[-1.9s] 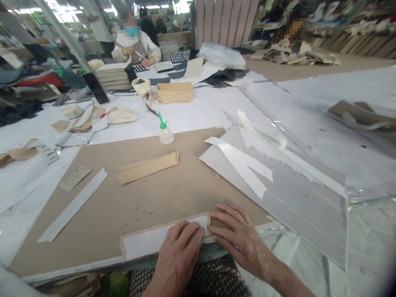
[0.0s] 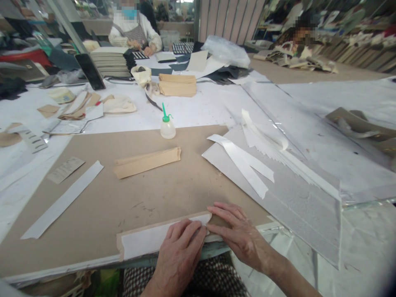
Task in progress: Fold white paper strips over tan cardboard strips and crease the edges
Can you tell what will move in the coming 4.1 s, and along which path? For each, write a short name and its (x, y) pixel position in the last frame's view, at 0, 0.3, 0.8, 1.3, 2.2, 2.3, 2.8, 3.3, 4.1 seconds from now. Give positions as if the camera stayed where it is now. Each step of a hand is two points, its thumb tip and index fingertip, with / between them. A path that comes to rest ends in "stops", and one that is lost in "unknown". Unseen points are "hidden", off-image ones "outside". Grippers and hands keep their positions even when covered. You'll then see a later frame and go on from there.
left hand: (202, 242)/(207, 229) (201, 246)/(207, 235) (200, 246)/(206, 236) (202, 236)/(206, 228) (198, 233)/(206, 220) (198, 233)/(206, 220) (198, 233)/(206, 219) (199, 233)/(206, 222) (198, 231)/(205, 224)
right hand: (224, 229)/(207, 227) (224, 231)/(207, 228) (223, 233)/(206, 235) (231, 226)/(213, 226) (225, 218)/(213, 213) (224, 219)/(210, 214) (221, 218)/(207, 214) (223, 221)/(214, 222) (222, 221)/(210, 216)

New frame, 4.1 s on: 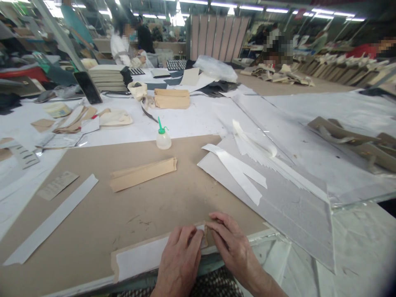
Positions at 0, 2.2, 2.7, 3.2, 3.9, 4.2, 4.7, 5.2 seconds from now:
tan strip with white paper lining: (160, 252) hidden hidden (186, 235) (181, 238) stops

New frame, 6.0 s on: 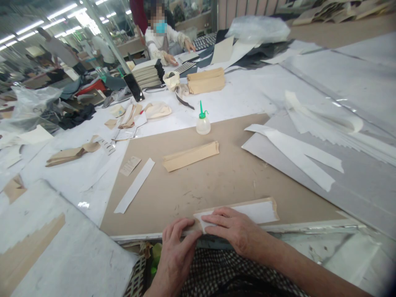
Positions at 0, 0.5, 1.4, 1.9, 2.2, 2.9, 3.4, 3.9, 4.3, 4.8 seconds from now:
left hand: (189, 239)/(201, 233) (190, 234)/(197, 224) (191, 219)/(191, 216) (192, 219)/(195, 213) (193, 223)/(198, 214) (193, 224)/(198, 217) (191, 221)/(193, 214) (193, 223)/(191, 209) (196, 226)/(195, 211) (189, 212)/(189, 219)
right hand: (215, 236)/(205, 232) (212, 236)/(202, 227) (212, 230)/(199, 219) (211, 230)/(199, 219) (211, 232)/(199, 222) (210, 231)/(198, 219) (212, 231)/(199, 221) (207, 223)/(203, 212) (205, 223)/(203, 218) (202, 219)/(198, 216)

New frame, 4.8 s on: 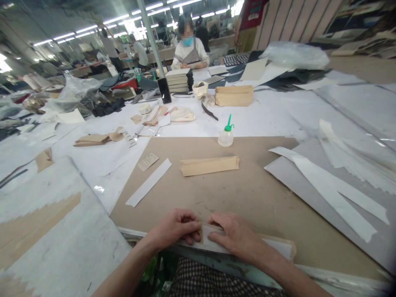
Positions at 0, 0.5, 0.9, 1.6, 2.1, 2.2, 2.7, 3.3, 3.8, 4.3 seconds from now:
tan strip with white paper lining: (247, 244) (246, 244) (246, 242) (244, 242) (238, 243) (236, 243) (245, 246) (255, 248) (259, 253) (259, 256)
left hand: (203, 224)/(200, 231) (201, 223)/(202, 226) (200, 225)/(200, 229) (200, 240)/(203, 234) (210, 241)/(216, 231) (209, 242)/(216, 231) (210, 243)/(227, 231) (217, 248)/(233, 239) (275, 254)/(280, 253) (290, 247)/(293, 243)
right hand: (213, 234)/(209, 230) (214, 235)/(209, 230) (213, 228)/(212, 231) (219, 238)/(212, 231) (242, 240)/(233, 234) (247, 242)/(237, 234) (272, 247)/(264, 240) (292, 250)/(283, 245) (292, 252)/(285, 247) (308, 274)/(295, 256)

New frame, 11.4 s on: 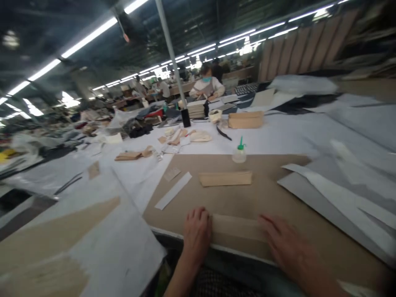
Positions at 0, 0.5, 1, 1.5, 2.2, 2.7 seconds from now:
tan strip with white paper lining: (238, 229) (236, 228) (229, 230) (265, 236) (279, 238) (290, 240)
white paper strip: (345, 213) (345, 213) (345, 213) (345, 213) (352, 222) (313, 178)
left hand: (209, 217)/(212, 219) (187, 209)/(187, 203) unknown
right hand: (273, 235)/(258, 224) (255, 248)/(239, 236) (246, 256)/(251, 253) (295, 255)/(288, 257) outside (330, 201)/(319, 190)

